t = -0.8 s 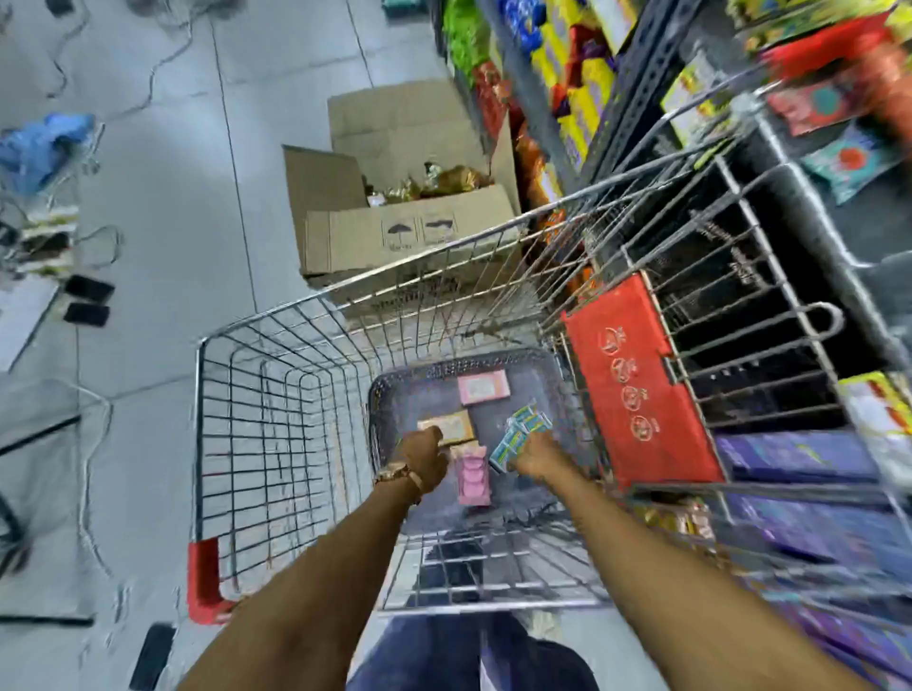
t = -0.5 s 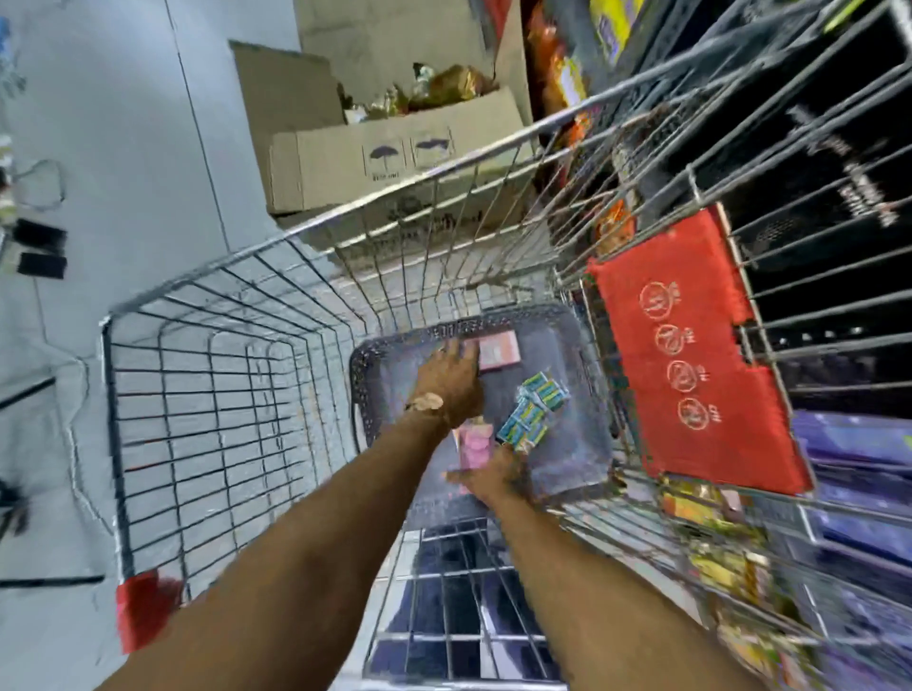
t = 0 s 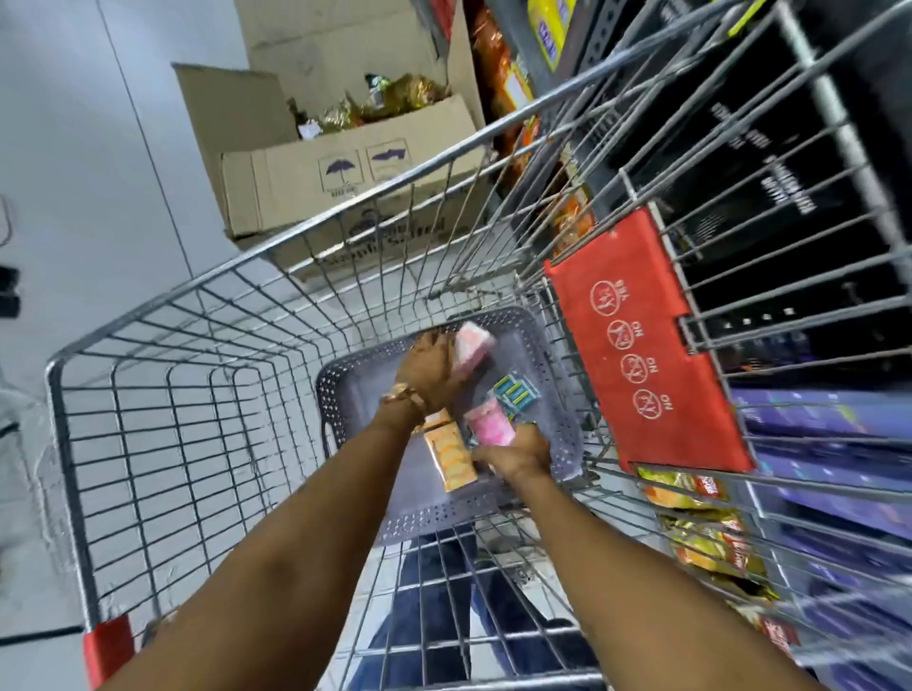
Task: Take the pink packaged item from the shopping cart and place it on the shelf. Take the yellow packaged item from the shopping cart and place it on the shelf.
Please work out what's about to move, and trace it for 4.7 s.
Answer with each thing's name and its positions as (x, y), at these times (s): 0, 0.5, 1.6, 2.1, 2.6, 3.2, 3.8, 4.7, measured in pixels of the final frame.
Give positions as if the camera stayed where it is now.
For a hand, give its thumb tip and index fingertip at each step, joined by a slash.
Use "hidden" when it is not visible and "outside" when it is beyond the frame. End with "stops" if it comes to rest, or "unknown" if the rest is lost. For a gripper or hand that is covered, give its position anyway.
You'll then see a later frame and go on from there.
pink packaged box: (470, 346) (575, 385) outside outside outside stops
pink packaged box: (490, 425) (673, 432) outside outside outside stops
yellow packaged box: (435, 419) (435, 419) (435, 419) (435, 419) (435, 419) (435, 419) (424, 408) (758, 374)
yellow packaged box: (450, 456) (450, 456) (450, 456) (450, 456) (450, 456) (450, 456) (447, 439) (804, 406)
left hand: (472, 368)/(454, 343) (540, 383)/(582, 393) outside outside outside (396, 462)/(392, 426) (411, 421)/(392, 401) (736, 315)/(736, 343)
right hand: (469, 456)/(497, 445) (674, 469)/(716, 441) outside outside outside (473, 470)/(484, 459) (435, 465)/(468, 436) (786, 439)/(793, 402)

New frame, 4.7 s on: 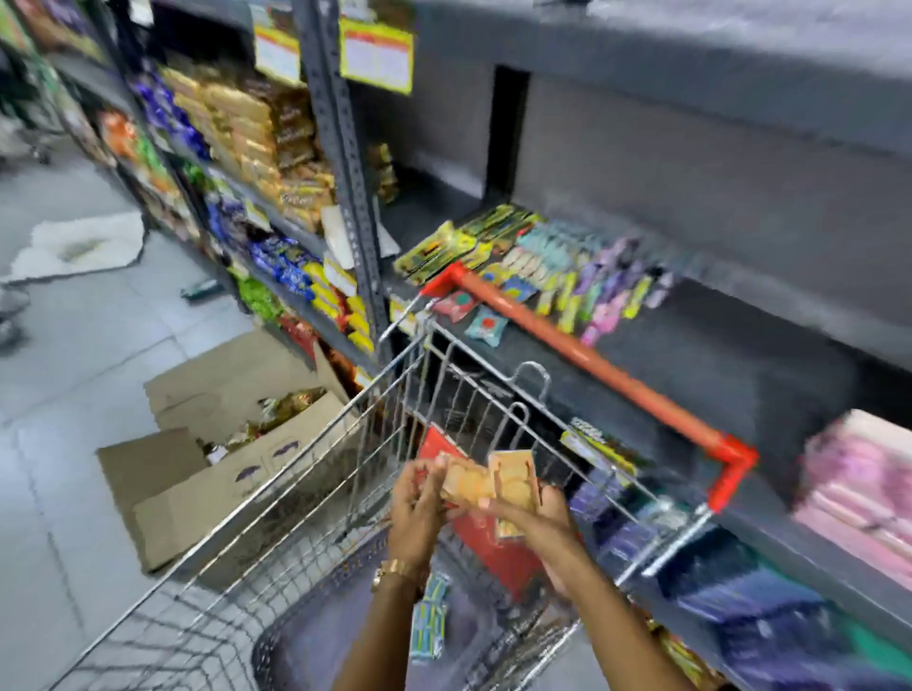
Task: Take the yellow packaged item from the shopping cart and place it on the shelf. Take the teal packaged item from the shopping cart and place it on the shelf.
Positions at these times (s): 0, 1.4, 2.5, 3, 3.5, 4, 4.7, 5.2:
yellow packaged box: (465, 483) (870, 462) (862, 457) stops
yellow packaged box: (513, 489) outside outside stops
teal striped packet: (436, 588) (436, 588) (436, 588) (436, 588) (436, 590) (427, 585) (606, 457) outside
teal striped packet: (428, 631) (428, 631) (428, 631) (428, 631) (431, 638) (463, 572) (682, 504) outside
left hand: (444, 462)/(453, 474) (837, 471)/(899, 449) (487, 504)/(478, 463) outside/(368, 665) (427, 595)/(409, 577) (424, 577)/(412, 588) (619, 465)/(609, 465) outside
right hand: (488, 506)/(494, 489) outside (494, 520)/(486, 506) (448, 633)/(448, 630) (425, 640)/(438, 647) (460, 570)/(467, 566) (685, 519)/(679, 508) outside

